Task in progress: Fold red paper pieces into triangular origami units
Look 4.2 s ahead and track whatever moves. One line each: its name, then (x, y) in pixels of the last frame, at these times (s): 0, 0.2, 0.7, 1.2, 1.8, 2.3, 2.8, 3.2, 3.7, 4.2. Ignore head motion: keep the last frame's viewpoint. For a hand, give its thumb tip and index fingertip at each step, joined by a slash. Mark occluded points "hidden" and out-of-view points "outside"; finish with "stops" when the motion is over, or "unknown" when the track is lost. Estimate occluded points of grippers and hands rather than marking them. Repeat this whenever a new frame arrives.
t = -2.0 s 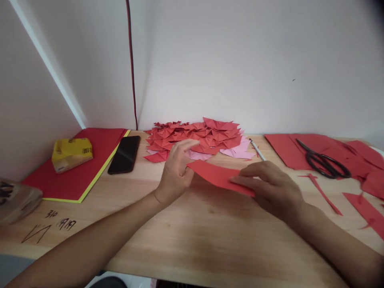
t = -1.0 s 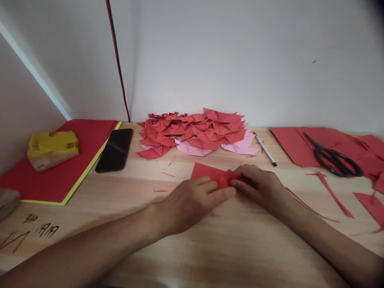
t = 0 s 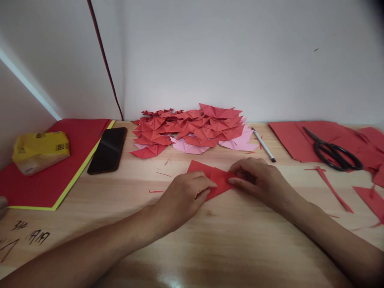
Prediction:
folded red paper sheet: (213, 178) (213, 179) (212, 179) (214, 176) (213, 176) (213, 176) (212, 173) (210, 175) (208, 171) (208, 172)
left hand: (210, 188)/(218, 189) (205, 188)/(214, 189) (201, 189)/(209, 191) (204, 188)/(214, 186) (204, 187)/(215, 184) (204, 186)/(211, 184) (203, 186)/(214, 183) (211, 187)/(215, 183) (219, 195)/(226, 186) (216, 194)/(220, 188)
right hand: (230, 177)/(232, 177) (231, 177)/(234, 179) (233, 177)/(237, 181) (246, 168)/(243, 177) (241, 175)/(245, 182) (241, 173)/(244, 181) (244, 179)/(220, 166) (238, 182)/(216, 171) (241, 185)/(222, 173) (229, 222)/(221, 188)

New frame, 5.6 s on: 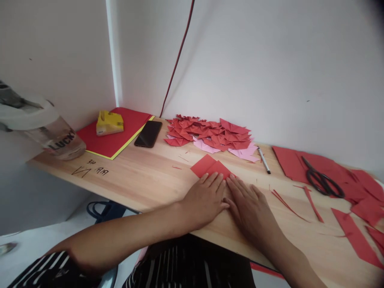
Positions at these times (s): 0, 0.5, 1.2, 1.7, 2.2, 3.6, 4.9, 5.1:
folded red paper sheet: (214, 168) (215, 169) (222, 189) (227, 191) (228, 189) (227, 204) (226, 199) (230, 192)
left hand: (231, 205)/(225, 181) (228, 204)/(225, 183) (213, 216)/(217, 201) (221, 210)/(219, 199) (222, 211)/(225, 198) (224, 254)/(232, 235) (221, 251)/(228, 232) (221, 249)/(228, 228)
right hand: (229, 197)/(225, 181) (230, 200)/(230, 184) (227, 250)/(221, 225) (228, 260)/(219, 232) (239, 229)/(230, 205) (225, 188)/(219, 176) (230, 200)/(224, 175) (228, 250)/(219, 211)

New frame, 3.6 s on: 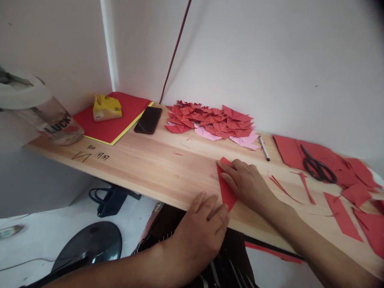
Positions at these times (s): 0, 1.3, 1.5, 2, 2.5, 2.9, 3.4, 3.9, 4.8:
folded red paper sheet: (227, 188) (227, 184) (230, 177) (225, 185) (233, 184) (240, 178) (234, 184) (238, 179) (248, 171)
left hand: (223, 231)/(230, 215) (221, 228)/(227, 213) (221, 227)/(227, 209) (221, 230)/(228, 214) (211, 203)/(214, 190) (207, 203)/(213, 191) (208, 202)/(213, 191) (225, 175)/(226, 165) (237, 167)/(242, 166)
right hand: (225, 173)/(219, 162) (229, 184)/(225, 161) (227, 228)/(219, 194) (226, 192)/(221, 168) (238, 198)/(242, 172) (222, 208)/(214, 183) (238, 172)/(236, 165) (241, 164)/(245, 166) (253, 152)/(247, 149)

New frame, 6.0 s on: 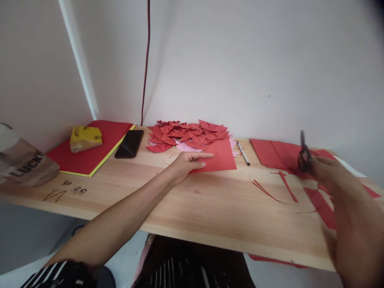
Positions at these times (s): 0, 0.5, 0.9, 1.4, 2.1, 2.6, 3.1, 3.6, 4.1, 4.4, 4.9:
folded red paper sheet: (218, 157) (207, 137) (207, 136) (213, 142) (214, 145) (212, 145) (211, 145) (213, 147) stops
black scissors: (276, 160) (252, 159) (237, 176) stops
left hand: (208, 166)/(212, 155) (200, 150)/(201, 136) (201, 150)/(201, 134) (208, 159)/(210, 145) (208, 161)/(211, 147) (208, 161)/(210, 147) (209, 162)/(210, 148) (210, 164)/(212, 148) (211, 166)/(214, 151) stops

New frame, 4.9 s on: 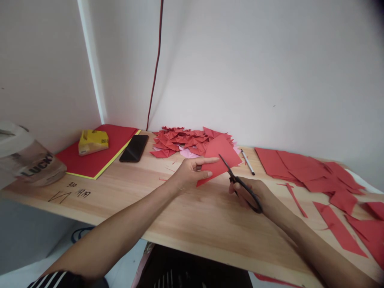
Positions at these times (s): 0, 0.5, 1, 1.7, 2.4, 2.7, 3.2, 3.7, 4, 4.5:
folded red paper sheet: (219, 157) (220, 158) (221, 161) (222, 162) (223, 166) (222, 166) (223, 165) (223, 167) stops
left hand: (215, 174)/(218, 159) (215, 176)/(219, 160) (218, 180)/(222, 163) (217, 180)/(221, 162) (219, 186)/(226, 169) (219, 186)/(226, 169) (219, 186)/(225, 168) (220, 189)/(226, 172) stops
right hand: (232, 187)/(231, 195) (235, 186)/(231, 195) (232, 183)/(230, 195) (232, 183)/(231, 195) (235, 184)/(235, 199) (234, 182)/(232, 196) (233, 183)/(234, 198) (234, 183)/(240, 201) (234, 183)/(236, 197) (231, 182)/(237, 197)

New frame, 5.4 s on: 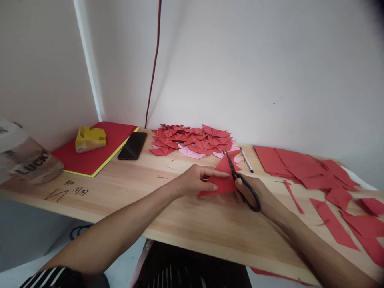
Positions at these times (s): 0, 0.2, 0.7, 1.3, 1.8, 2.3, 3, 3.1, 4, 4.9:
folded red paper sheet: (221, 178) (222, 178) (210, 168) (206, 164) (203, 163) (205, 163) (206, 164) (207, 165) (210, 165) (217, 164)
black scissors: (242, 182) (242, 182) (254, 172) (285, 174) (288, 178) stops
small red paper offcut: hidden hidden (218, 176) (218, 176) (214, 175) (219, 183) (317, 171) (309, 173) stops
left hand: (221, 191)/(230, 176) (221, 190)/(230, 176) (211, 173)/(216, 160) (209, 168)/(211, 156) (204, 165)/(204, 155) (203, 165)/(204, 156) (204, 163)/(204, 157) (205, 163)/(203, 156) (211, 166)/(201, 159) (216, 169)/(211, 169)
right hand: (234, 181)/(240, 197) (232, 180)/(240, 196) (246, 167)/(246, 180) (282, 169)/(296, 182) (218, 184)/(216, 177) (224, 180)/(222, 179) (320, 164)/(324, 169) (311, 155)/(310, 153) (220, 169)/(217, 168) (225, 169)/(229, 176)

